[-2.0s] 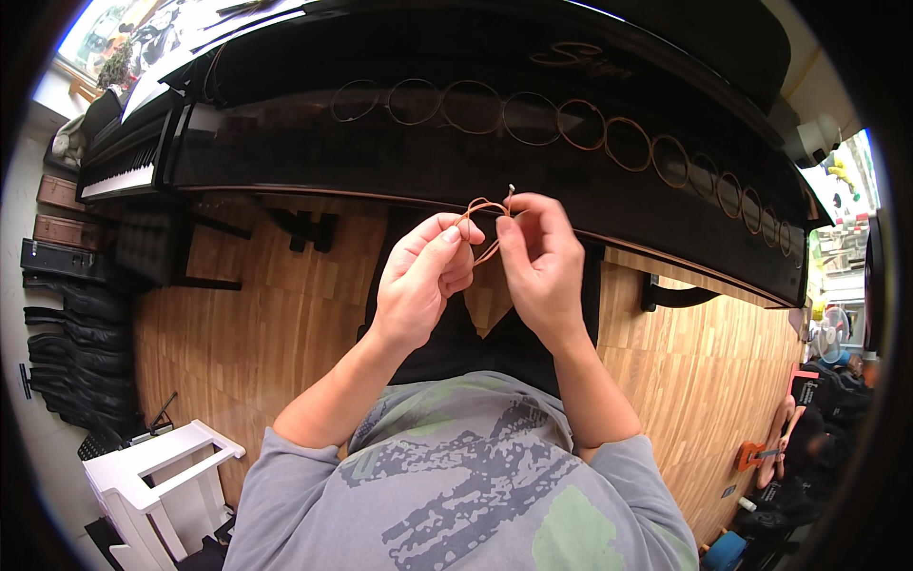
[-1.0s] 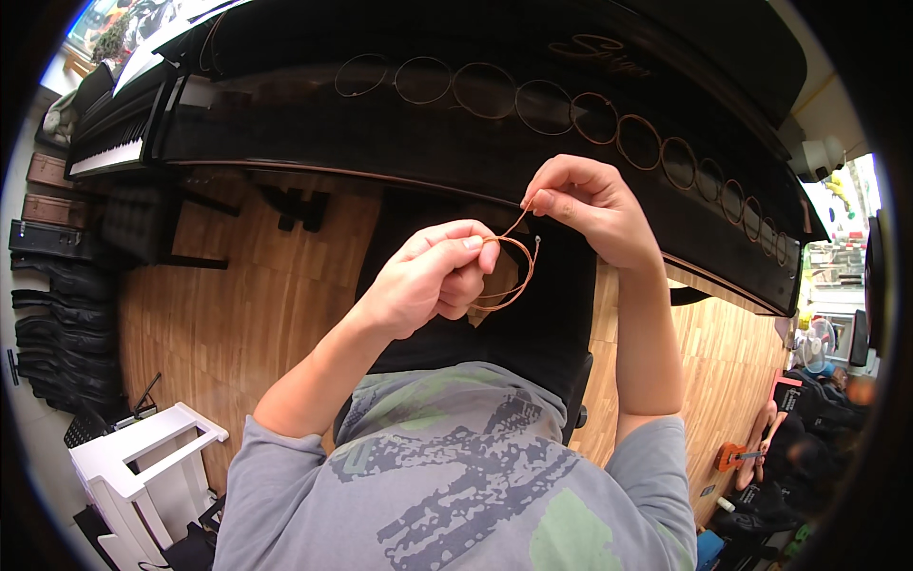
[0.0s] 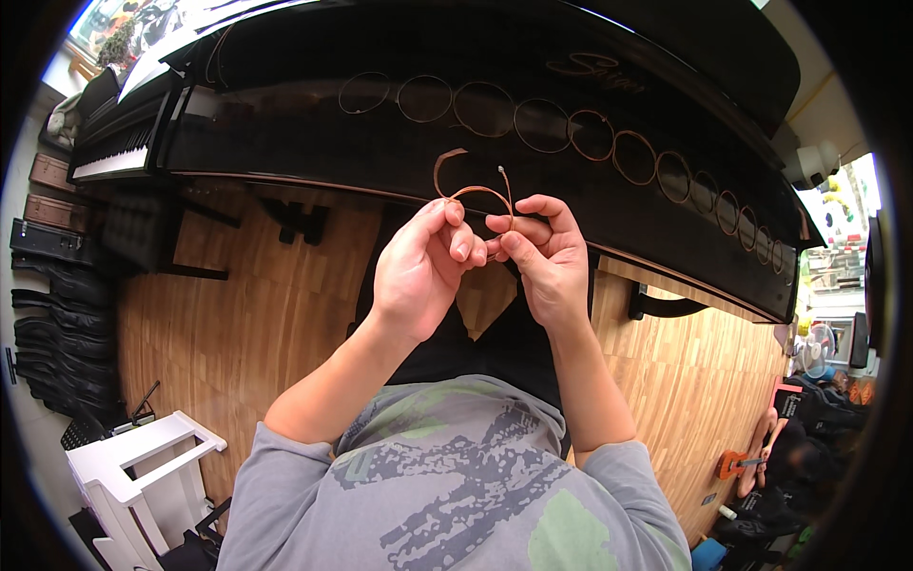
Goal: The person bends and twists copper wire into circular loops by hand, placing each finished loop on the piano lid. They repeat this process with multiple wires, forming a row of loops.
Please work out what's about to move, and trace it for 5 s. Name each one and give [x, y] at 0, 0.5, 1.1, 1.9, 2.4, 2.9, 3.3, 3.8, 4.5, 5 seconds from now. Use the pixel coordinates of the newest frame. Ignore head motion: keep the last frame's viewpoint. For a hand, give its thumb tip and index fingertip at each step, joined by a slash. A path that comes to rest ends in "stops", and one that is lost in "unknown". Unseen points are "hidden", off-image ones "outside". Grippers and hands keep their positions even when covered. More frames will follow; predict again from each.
coiled copper wire: [479, 213] [455, 209] [466, 202] [480, 212] [488, 271] [505, 251] [492, 258] [493, 255] [480, 234] [477, 260]
left hand: [437, 203]/[452, 219] [423, 196]/[435, 203] [420, 198]/[437, 204] [453, 223]/[459, 244] [467, 243]/[484, 262] [498, 239]/[505, 249] [480, 226]/[483, 252] [482, 221]/[483, 249] [462, 233]/[461, 240] [454, 247]/[463, 256]
right hand: [513, 236]/[518, 204] [462, 263]/[471, 223] [492, 244]/[491, 227] [492, 240]/[496, 237] [488, 260]/[487, 248] [520, 202]/[515, 211] [513, 226]/[520, 205] [515, 235]/[510, 198] [495, 271]/[487, 262] [481, 287]/[467, 275]

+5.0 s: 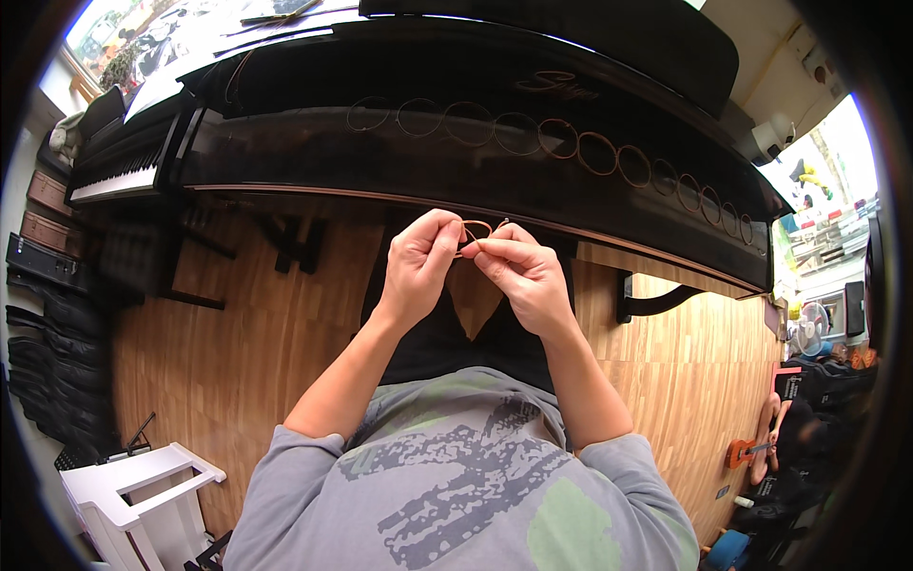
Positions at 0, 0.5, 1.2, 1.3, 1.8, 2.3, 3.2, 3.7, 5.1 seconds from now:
coiled copper wire: [474, 236] [475, 234] [473, 230] [473, 231] [473, 218] [468, 214] [495, 203] [500, 187] [486, 205]
left hand: [454, 225]/[461, 235] [461, 229]/[463, 235] [455, 216]/[463, 228] [458, 212]/[466, 223] [468, 214]/[466, 214] [457, 198]/[460, 201] [464, 184]/[476, 200] [468, 189]/[491, 186] [465, 212]/[467, 195]
right hand: [478, 258]/[466, 249] [474, 280]/[461, 271] [484, 265]/[467, 267] [487, 268]/[469, 271] [503, 248]/[485, 249] [497, 265]/[476, 262] [507, 233]/[501, 213] [524, 203]/[511, 200] [515, 202]/[498, 201]

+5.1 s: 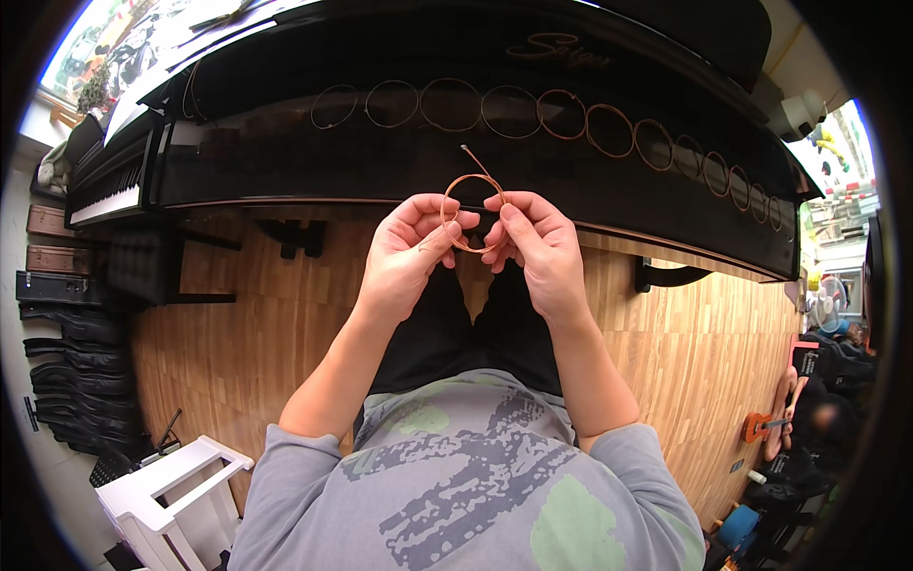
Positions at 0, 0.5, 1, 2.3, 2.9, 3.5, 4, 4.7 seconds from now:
left hand: [449, 223]/[451, 199] [451, 230]/[458, 198] [428, 234]/[428, 197] [361, 207]/[380, 200] [458, 273]/[446, 257] [455, 256]/[450, 245] [459, 238]/[459, 216] [446, 229]/[451, 216]
right hand: [509, 207]/[489, 205] [515, 205]/[496, 202] [520, 198]/[499, 198] [511, 219]/[485, 227] [521, 206]/[499, 212] [511, 217]/[491, 217] [496, 221]/[478, 220] [476, 237]/[464, 237]

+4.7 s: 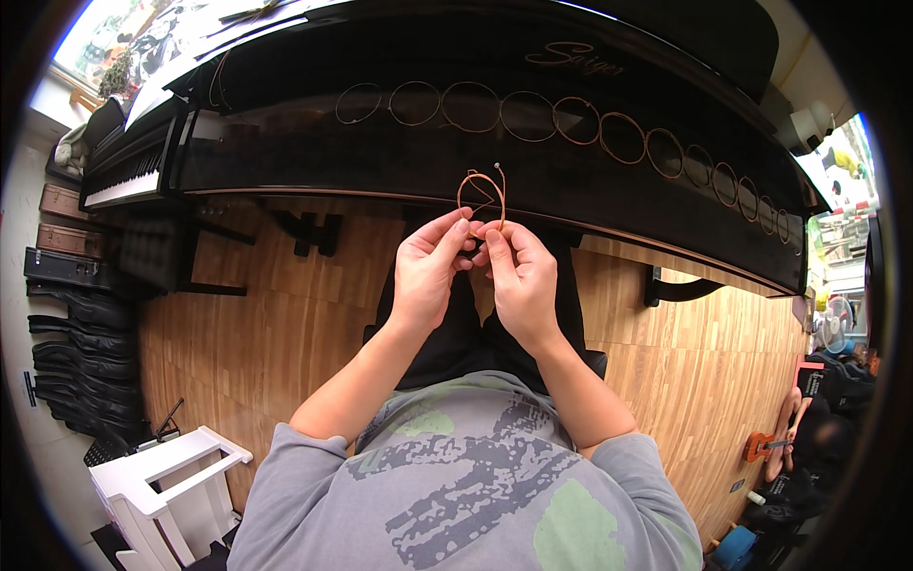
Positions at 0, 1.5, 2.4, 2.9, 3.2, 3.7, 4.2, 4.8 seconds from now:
coiled copper wire: [481, 203] [476, 209] [472, 220] [480, 236] [481, 229] [474, 239] [469, 246] [482, 217]
left hand: [462, 225]/[467, 213] [431, 216]/[449, 228] [454, 233]/[466, 224] [464, 268]/[479, 257] [436, 253]/[427, 214] [455, 251]/[458, 237] [447, 248]/[443, 209] [392, 228]/[387, 228]
right hand: [491, 232]/[479, 233] [507, 224]/[489, 235] [497, 233]/[483, 220] [506, 226]/[492, 220] [509, 223]/[495, 215] [504, 226]/[483, 219] [495, 240]/[497, 216] [515, 217]/[501, 212]

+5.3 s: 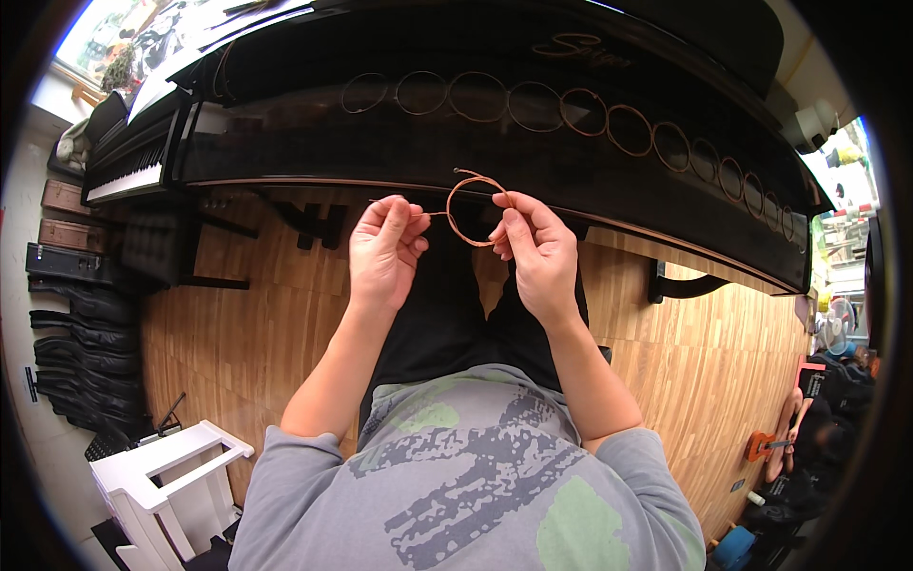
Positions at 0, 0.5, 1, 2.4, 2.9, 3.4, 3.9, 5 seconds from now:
coiled copper wire: [478, 211] [493, 201] [497, 192] [498, 212] [478, 248] [478, 241] [477, 235] [490, 219]
left hand: [394, 203]/[399, 202] [383, 197]/[389, 208] [382, 200]/[392, 202] [451, 189]/[460, 195] [477, 258]/[485, 265] [457, 218]/[472, 207] [484, 248]/[473, 207] [445, 212]/[454, 204]
right hand: [509, 212]/[495, 201] [528, 204]/[514, 198] [531, 197]/[516, 194] [482, 233]/[522, 224] [472, 275]/[487, 253] [477, 263]/[483, 246] [481, 259]/[491, 245] [484, 239]/[504, 231]

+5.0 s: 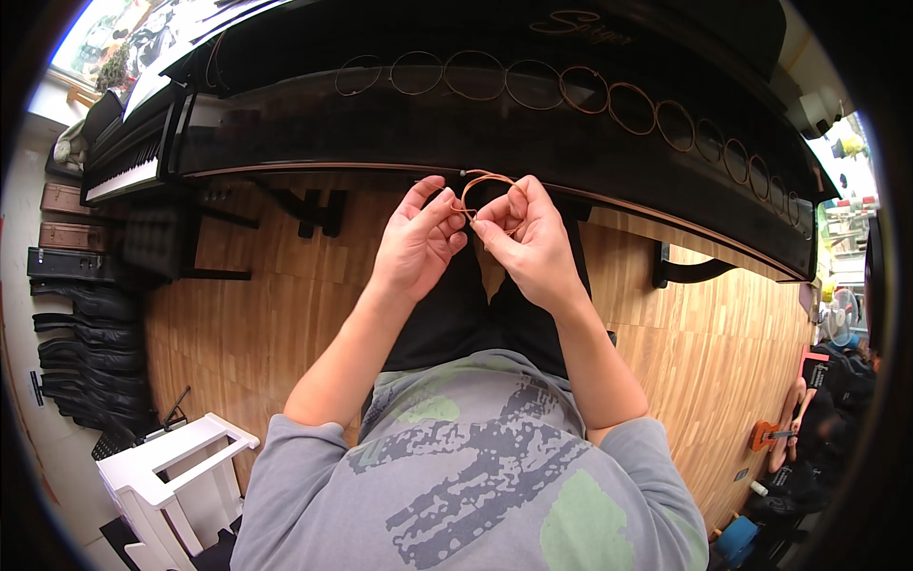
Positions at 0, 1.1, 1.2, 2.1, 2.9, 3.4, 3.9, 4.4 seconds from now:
coiled copper wire: [488, 198] [475, 232] [475, 231] [478, 222] [475, 199] [474, 195] [486, 180] [470, 187]
left hand: [442, 193]/[451, 184] [449, 215]/[453, 198] [451, 228]/[459, 201] [452, 193]/[448, 193] [394, 173]/[410, 175] [375, 157]/[386, 156] [384, 152]/[399, 161] [376, 143]/[387, 155]
right hand: [483, 219]/[503, 211] [477, 253]/[487, 236] [478, 250]/[488, 235] [478, 245]/[491, 230] [466, 219]/[493, 213] [466, 217]/[495, 214] [534, 174]/[515, 208] [513, 167]/[517, 213]

